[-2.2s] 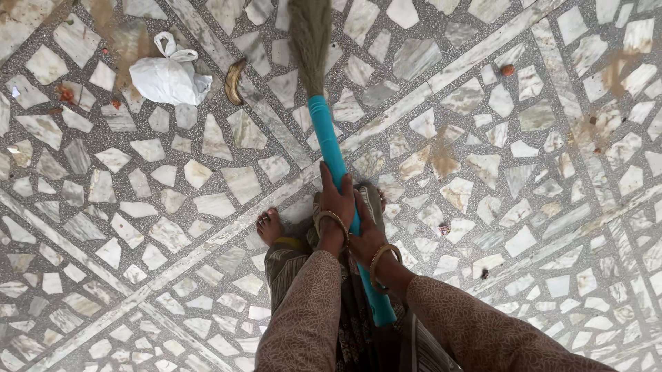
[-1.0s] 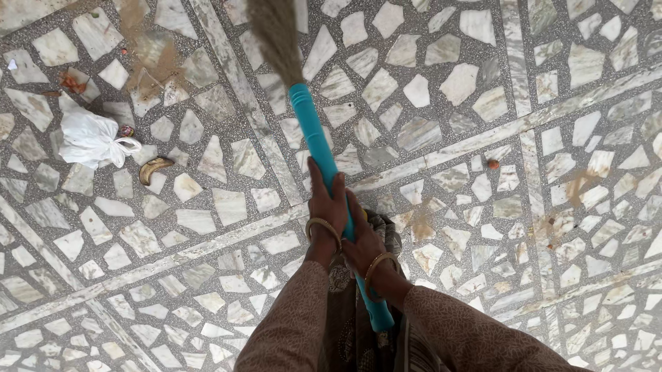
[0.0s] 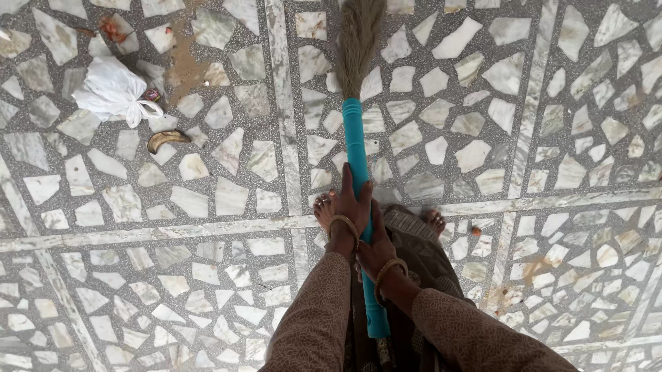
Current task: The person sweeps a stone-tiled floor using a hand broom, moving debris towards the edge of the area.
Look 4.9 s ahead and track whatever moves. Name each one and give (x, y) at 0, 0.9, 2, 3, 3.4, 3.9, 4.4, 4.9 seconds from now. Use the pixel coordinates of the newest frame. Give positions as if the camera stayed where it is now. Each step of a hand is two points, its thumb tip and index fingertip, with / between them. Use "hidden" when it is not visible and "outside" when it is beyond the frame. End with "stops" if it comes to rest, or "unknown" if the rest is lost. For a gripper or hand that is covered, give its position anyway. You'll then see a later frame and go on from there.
grass broom with turquoise handle: (354, 132) (314, 109) (370, 103) (277, 76) (318, 73) (201, 74) (201, 90) (228, 97)
left hand: (369, 184)/(342, 162) (350, 157)/(318, 146) (398, 157)/(362, 141) (328, 135)/(282, 110) (359, 148)/(315, 117) (278, 146)/(236, 129) (267, 142)/(234, 133) (279, 138)/(248, 129)
right hand: (349, 235)/(374, 199) (354, 215)/(360, 164) (396, 222)/(403, 179) (335, 203)/(335, 205) (333, 209)/(335, 194) (272, 218)/(272, 182) (270, 207)/(270, 202) (278, 201)/(280, 189)

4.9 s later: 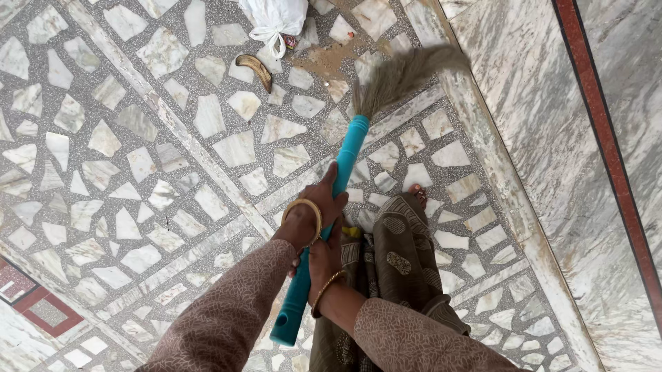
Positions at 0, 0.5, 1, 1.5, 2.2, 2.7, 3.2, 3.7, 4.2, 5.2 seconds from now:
grass broom with turquoise handle: (352, 143) (352, 164) (326, 174) (273, 151) (239, 147) (406, 222) (382, 148) (409, 135) (366, 103) (436, 158)
left hand: (344, 196)/(331, 161) (345, 215)/(329, 176) (324, 249)/(303, 211) (295, 218)/(266, 190) (267, 213)/(240, 187) (397, 264)/(389, 229) (371, 232)/(357, 184) (392, 195)/(384, 163) (363, 168)/(345, 129) (458, 214)/(420, 184)
right hand: (304, 233)/(309, 224) (303, 258)/(303, 257) (288, 304)/(313, 259) (277, 285)/(298, 237) (255, 275)/(272, 227) (349, 274)/(353, 266) (323, 259)/(314, 269) (351, 223)/(342, 229) (322, 213)/(324, 200) (448, 276)/(456, 243)

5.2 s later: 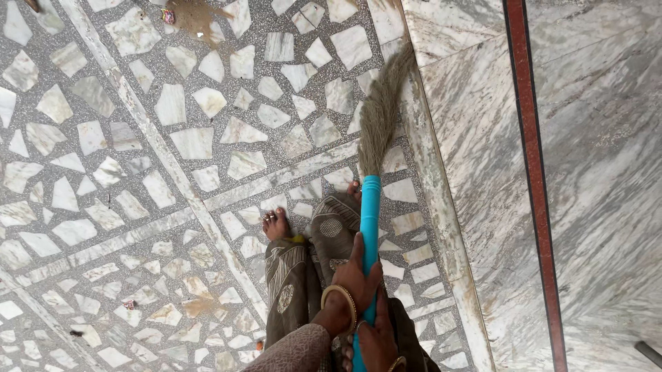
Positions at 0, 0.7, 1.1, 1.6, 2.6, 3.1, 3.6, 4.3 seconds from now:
grass broom with turquoise handle: (370, 202) (369, 140) (369, 107) (368, 61) (392, 161) (371, 72) (352, 46) (341, 123)
left hand: (376, 259)/(352, 222) (385, 187)/(359, 167) (383, 174)/(356, 151) (381, 131)/(360, 115) (396, 222)/(372, 199) (381, 144)/(356, 123) (363, 120)/(341, 101) (339, 176)/(321, 151)
right hand: (353, 315)/(373, 283) (372, 242)/(391, 202) (366, 240)/(388, 197) (367, 197)/(393, 154) (383, 286)/(405, 238) (368, 210)/(392, 162) (352, 182)/(374, 136) (309, 226)/(340, 188)

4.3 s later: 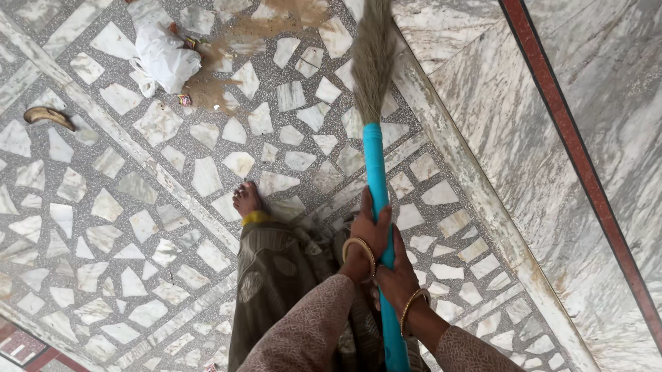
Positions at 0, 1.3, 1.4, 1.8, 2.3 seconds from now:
grass broom with turquoise handle: (373, 153) (304, 118) (294, 113) (251, 124) (250, 99)
left hand: (385, 204)/(359, 182) (308, 175)/(291, 151) (305, 167)/(289, 146) (275, 187)/(253, 165) (276, 148)/(256, 131)
right hand: (373, 262)/(391, 216) (275, 235)/(305, 190) (275, 223)/(305, 183) (263, 253)/(280, 198) (266, 212)/(285, 166)

